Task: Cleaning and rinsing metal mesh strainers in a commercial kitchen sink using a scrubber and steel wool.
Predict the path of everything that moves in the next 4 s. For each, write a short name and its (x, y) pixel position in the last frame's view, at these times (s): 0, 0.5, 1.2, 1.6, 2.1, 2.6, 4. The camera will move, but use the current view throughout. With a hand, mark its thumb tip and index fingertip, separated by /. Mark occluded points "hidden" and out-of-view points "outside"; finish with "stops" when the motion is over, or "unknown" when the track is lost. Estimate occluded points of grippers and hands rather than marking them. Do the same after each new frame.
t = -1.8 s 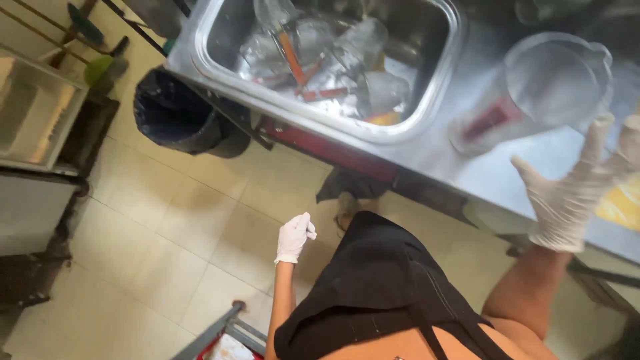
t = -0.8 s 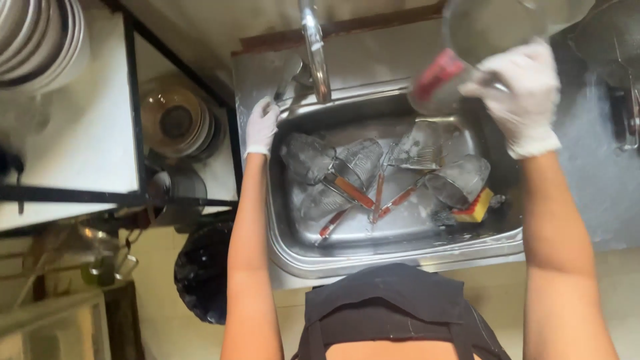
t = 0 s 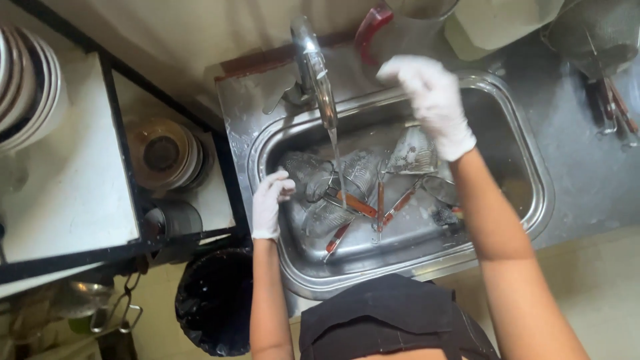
mesh strainer with wooden handle: (307, 175) (307, 175) (309, 200) (333, 181) (335, 158) (329, 177) (343, 162)
left hand: (283, 182)/(287, 175) (310, 209)/(314, 202) (308, 224)/(309, 215) (321, 215)/(328, 206) (335, 136)/(326, 130) (348, 182)/(344, 155) (334, 138)/(312, 121)
right hand: (400, 68)/(384, 76) (334, 169)/(336, 193) (348, 227)/(353, 221) (366, 229)/(364, 229) (376, 208)/(383, 199) (366, 218)/(369, 204) (394, 183)/(388, 215)

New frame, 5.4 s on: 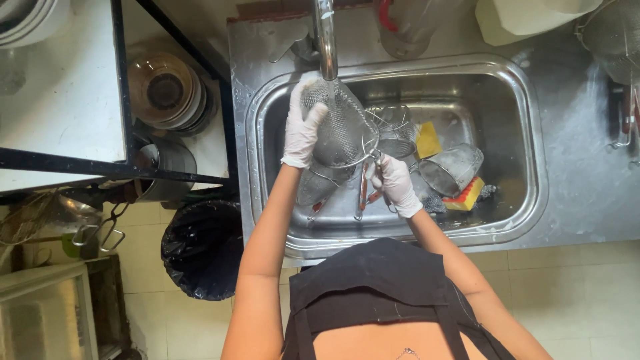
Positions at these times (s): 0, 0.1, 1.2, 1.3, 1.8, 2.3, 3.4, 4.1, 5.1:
mesh strainer with wooden handle: (338, 123) (338, 120) (336, 109) (337, 112) (337, 129) (329, 126) (332, 138) (328, 120) (313, 121)
left hand: (325, 96)/(311, 70) (318, 85)/(317, 65) (337, 112)/(302, 97) (339, 114)/(299, 104) (346, 125)/(299, 116) (341, 123)/(290, 116) (324, 161)/(299, 112) (306, 112)/(285, 88) (295, 153)/(297, 139)
right hand: (365, 162)/(369, 176) (386, 147)/(378, 181) (398, 133)/(394, 135) (361, 168)/(361, 164) (335, 189)/(329, 187) (320, 236)/(322, 236) (386, 175)/(383, 150) (353, 191)/(356, 183) (351, 181)/(350, 170)

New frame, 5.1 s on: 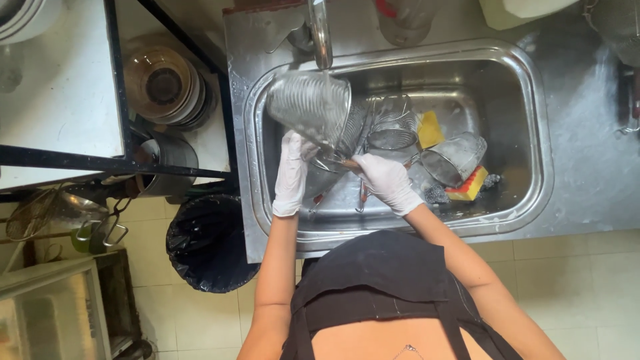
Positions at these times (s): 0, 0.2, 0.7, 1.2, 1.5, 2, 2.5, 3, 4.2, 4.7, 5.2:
mesh strainer with wooden handle: (312, 108) (319, 125) (410, 121) (634, 140) outside outside (624, 184) (626, 179) stops
mesh strainer with wire handle: (320, 183) (320, 183) (320, 183) (320, 183) (320, 183) (320, 183) (323, 178) (327, 192) (342, 150) (339, 127) (343, 118)
left hand: (296, 141)/(297, 128) (291, 128)/(299, 129) (317, 110)/(327, 105) (336, 145)/(343, 143) (336, 150)/(340, 147) (328, 156)/(337, 156) (333, 183)/(327, 178) (335, 166)/(339, 163) (317, 141)/(327, 122) (305, 130)/(312, 104) (311, 114)/(320, 91)
right hand: (353, 169)/(351, 158) (373, 179)/(365, 159) (432, 194)/(435, 179) (570, 201)/(567, 205) outside/(633, 193) outside outside (393, 186)/(389, 159) (368, 159)/(366, 153) (366, 135)/(360, 139) (364, 126)/(357, 132)

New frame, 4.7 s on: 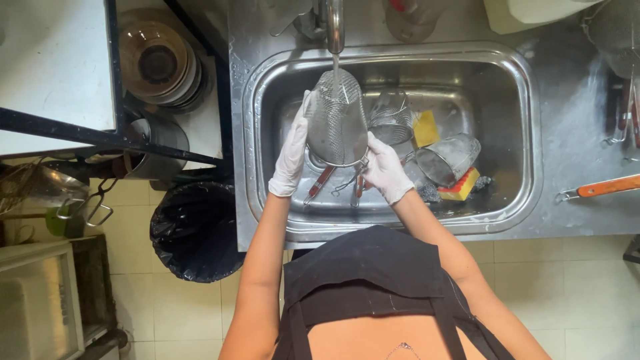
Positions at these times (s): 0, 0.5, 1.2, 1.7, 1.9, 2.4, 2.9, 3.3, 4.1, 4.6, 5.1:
mesh strainer with wire handle: (337, 118) (341, 108) (332, 123) (333, 145) (341, 144) (342, 141) (348, 149) (348, 145) (338, 131) (346, 142) (341, 142)
left hand: (306, 117)/(313, 92) (312, 101)/(322, 79) (315, 124)/(324, 118) (333, 142)/(341, 136) (344, 146)/(346, 137) (349, 160)/(342, 139) (364, 177)/(359, 163) (358, 177)/(354, 163) (303, 131)/(330, 122) (329, 135)/(350, 124) (307, 133)/(339, 123)
right hand: (364, 127)/(358, 132) (362, 119)/(356, 124) (374, 114)/(367, 113) (358, 105)/(345, 103) (362, 97)/(346, 98) (365, 91)/(346, 91) (341, 105)/(333, 107) (360, 120)/(358, 104) (354, 86)/(347, 77) (359, 82)/(339, 79) (341, 109)/(334, 96)

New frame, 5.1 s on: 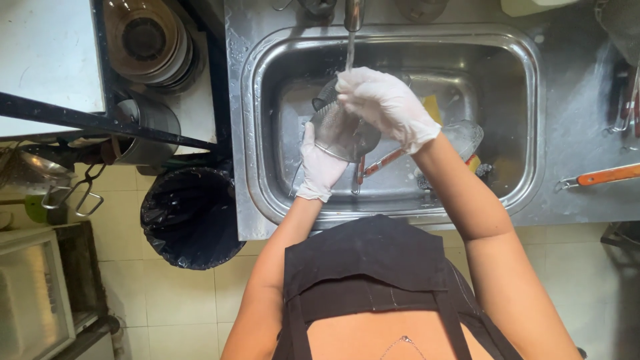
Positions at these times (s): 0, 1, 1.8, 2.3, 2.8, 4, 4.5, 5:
mesh strainer with wire handle: (345, 128) (348, 132) (355, 167) (382, 170) (545, 73) hidden hidden (612, 144)
left hand: (309, 119)/(343, 108) (299, 113)/(332, 112) (336, 119)/(361, 124) (413, 109)/(435, 132) (384, 124)/(399, 146) (352, 153)/(358, 157) (355, 150)/(362, 154) (310, 166)/(316, 172)
right hand: (348, 94)/(341, 80) (408, 86)/(378, 81) (377, 154)/(375, 126) (417, 142)/(415, 123) (526, 163)/(523, 169) unknown

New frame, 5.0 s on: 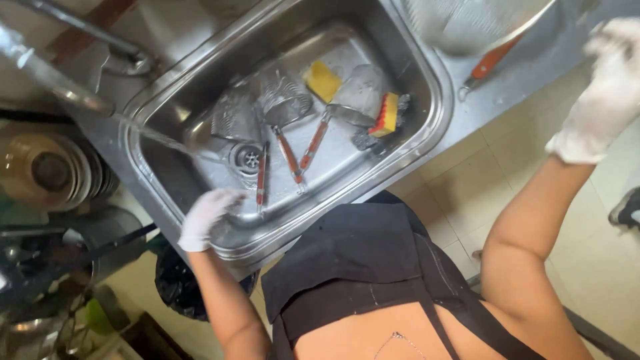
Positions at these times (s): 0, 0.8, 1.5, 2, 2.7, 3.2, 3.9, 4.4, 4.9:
mesh strainer with wire handle: (475, 20) (301, 152) (282, 186) (294, 175) (290, 164) (290, 168) (290, 171) (292, 170) (285, 168)
steel wool scrubber: (365, 141) (365, 141) (365, 141) (361, 130) (293, 120) (293, 125) (288, 85) (280, 96) (285, 103)
left hand: (236, 198)/(247, 197) (158, 161)/(155, 163) (290, 165)/(277, 176) (296, 168)/(291, 164) (286, 155)/(284, 161) (294, 154)/(287, 158) (296, 165)/(284, 171) (297, 155)/(287, 158) (293, 162)/(283, 163)
right hand: (608, 43)/(599, 34) (366, 126)/(360, 130) (327, 81)/(325, 72) (363, 148)/(355, 132) (290, 132)/(288, 103) (275, 132)/(283, 133) (272, 82)/(278, 101) (261, 101)/(268, 95) (266, 111)/(273, 102)

